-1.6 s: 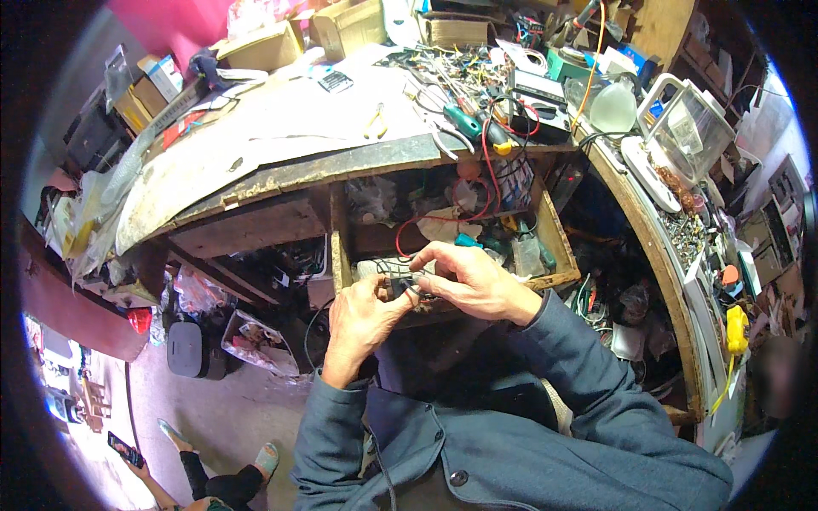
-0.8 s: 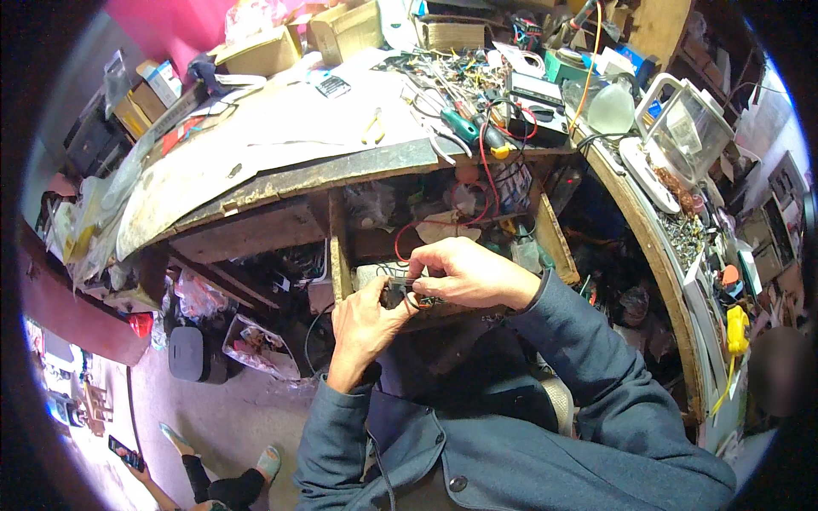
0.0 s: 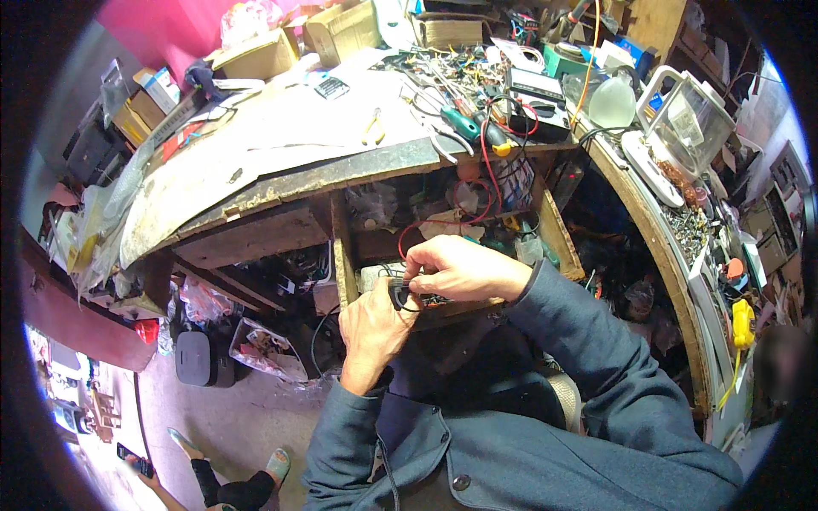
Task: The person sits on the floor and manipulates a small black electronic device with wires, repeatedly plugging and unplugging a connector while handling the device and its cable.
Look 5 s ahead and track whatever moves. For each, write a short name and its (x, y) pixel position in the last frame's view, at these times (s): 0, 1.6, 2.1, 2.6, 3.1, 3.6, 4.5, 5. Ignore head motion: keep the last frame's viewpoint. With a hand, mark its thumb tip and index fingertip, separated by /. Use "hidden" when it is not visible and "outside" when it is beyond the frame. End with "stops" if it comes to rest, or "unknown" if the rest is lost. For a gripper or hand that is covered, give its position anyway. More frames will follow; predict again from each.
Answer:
left hand: (420, 289)/(391, 287) (407, 297)/(377, 289) (411, 296)/(381, 287) (404, 295)/(378, 284) (414, 303)/(386, 281) stops
right hand: (413, 285)/(413, 279) (413, 288)/(417, 280) (421, 290)/(420, 281) (418, 291)/(419, 282) (412, 301)/(421, 298) (407, 297)/(413, 297) (411, 301)/(417, 305) (412, 299)/(416, 307)

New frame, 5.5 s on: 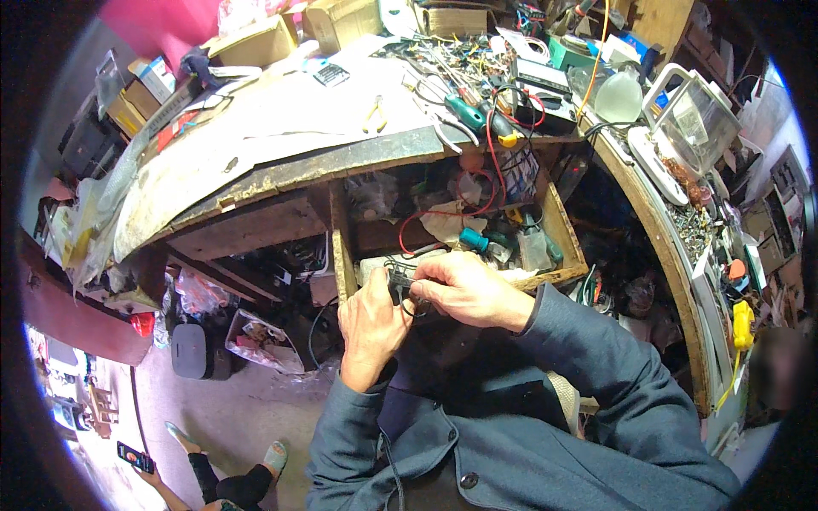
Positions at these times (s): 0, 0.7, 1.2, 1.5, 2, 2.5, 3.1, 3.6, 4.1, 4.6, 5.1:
left hand: (408, 294)/(387, 275) (407, 295)/(389, 279) (402, 290)/(379, 265) (394, 289)/(370, 263) (393, 286)/(365, 269) (395, 287)/(369, 266) (395, 288)/(362, 264) stops
right hand: (414, 290)/(420, 294) (410, 286)/(415, 298) (416, 293)/(417, 297) (412, 287)/(412, 288) (408, 290)/(404, 289) (413, 296)/(411, 299) (412, 290)/(410, 286) (408, 293)/(411, 286) (417, 300)/(420, 294) (410, 293)/(415, 294) (403, 286)/(404, 301)

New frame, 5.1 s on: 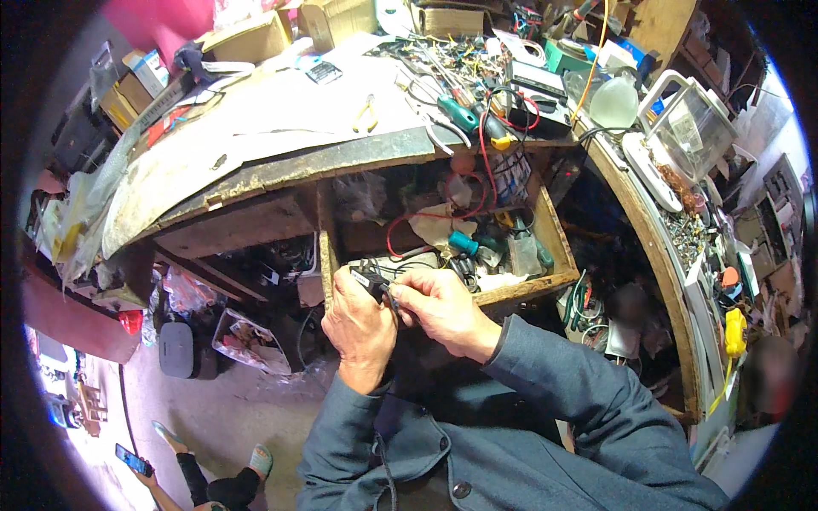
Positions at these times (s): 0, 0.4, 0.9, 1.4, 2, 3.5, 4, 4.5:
black power adapter with cable: (371, 281) (355, 282) (352, 288) (348, 290) (346, 291) (348, 282) (346, 280) (352, 283)
right hand: (391, 290)/(392, 305) (388, 304)/(386, 300) (388, 313)/(384, 297) (385, 321)/(383, 302) (383, 310)/(379, 303) (379, 295)/(383, 288) stops

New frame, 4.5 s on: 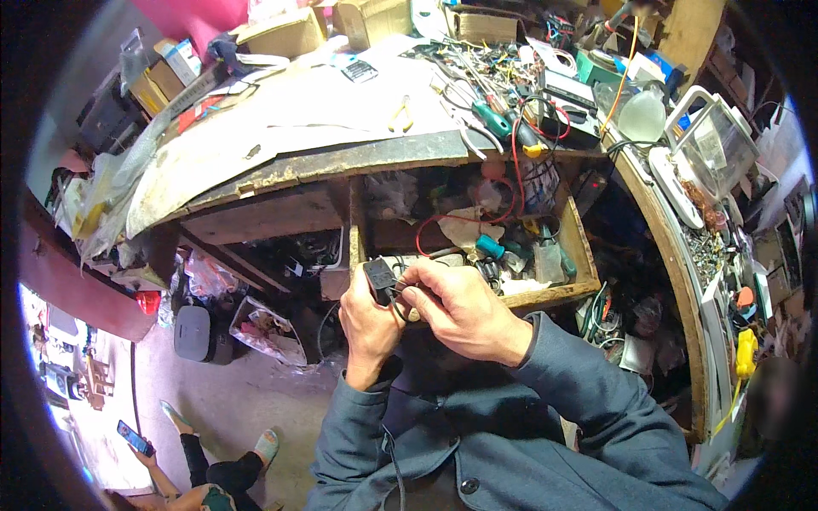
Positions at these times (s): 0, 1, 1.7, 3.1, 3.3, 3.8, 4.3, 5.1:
right hand: (407, 292)/(407, 285) (420, 269)/(412, 282) (424, 285)/(408, 272) (417, 292)/(419, 289) (418, 287)/(423, 283) (417, 277)/(421, 271) (419, 300)/(426, 291) (426, 308)/(427, 295)

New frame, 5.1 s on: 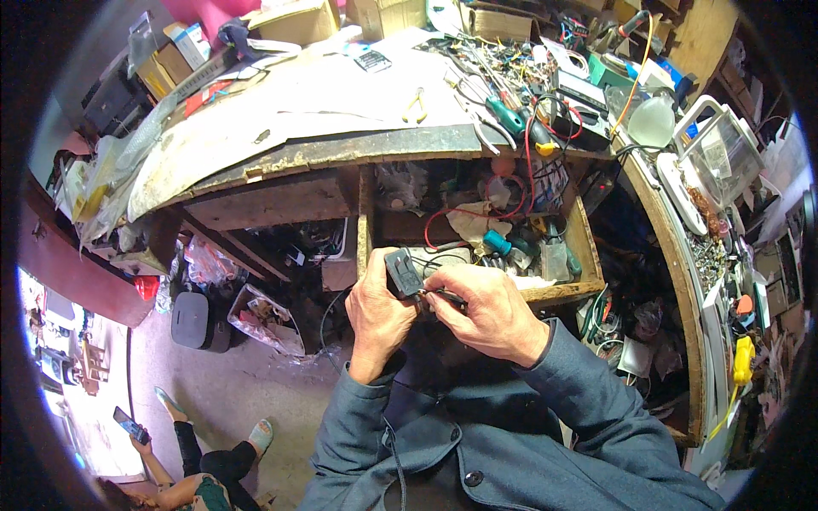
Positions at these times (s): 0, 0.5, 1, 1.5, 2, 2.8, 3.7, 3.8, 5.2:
black power adapter with cable: (403, 273) (403, 275) (402, 274) (404, 277) (402, 275) (396, 271) (386, 268) (387, 268) (395, 274)
left hand: (431, 285)/(401, 257) (426, 283)/(401, 256) (424, 282)/(399, 258) (417, 277)/(393, 259) (417, 278)/(392, 257) (409, 274)/(385, 257) (405, 270)/(381, 259) (405, 270)/(382, 259) (414, 279)/(388, 257)
right hand: (434, 300)/(436, 287) (432, 301)/(435, 289) (431, 299)/(437, 287) (439, 303)/(444, 299) (439, 301)/(442, 297) (431, 291)/(437, 290) (417, 279)/(419, 282) (415, 280)/(417, 283) (436, 307)/(432, 295)

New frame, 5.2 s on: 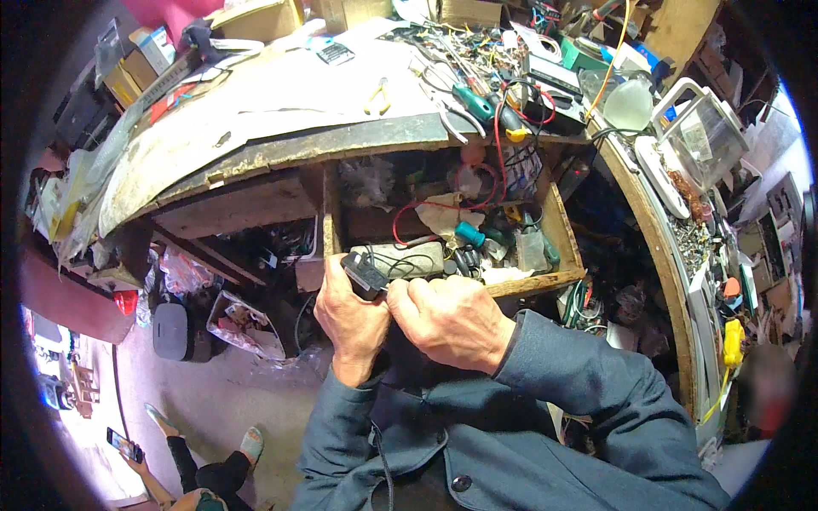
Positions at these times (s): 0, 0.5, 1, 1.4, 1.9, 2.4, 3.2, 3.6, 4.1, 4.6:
black power adapter with cable: (364, 275) (363, 273) (357, 270) (353, 270) (349, 267) (353, 267) (395, 246) (403, 242) stops
left hand: (385, 278)/(357, 257) (379, 273)/(353, 262) (377, 275)/(350, 258) (372, 274)/(346, 259) (369, 272)/(342, 256) (372, 270)/(345, 256) (406, 257)/(365, 245) (413, 255)/(374, 243) stops
right hand: (408, 307)/(403, 295) (409, 302)/(397, 290) (396, 294)/(394, 292) (396, 295)/(390, 285) (379, 286)/(375, 292) (393, 294)/(395, 288) (422, 257)/(422, 263) (431, 251)/(432, 259) stops

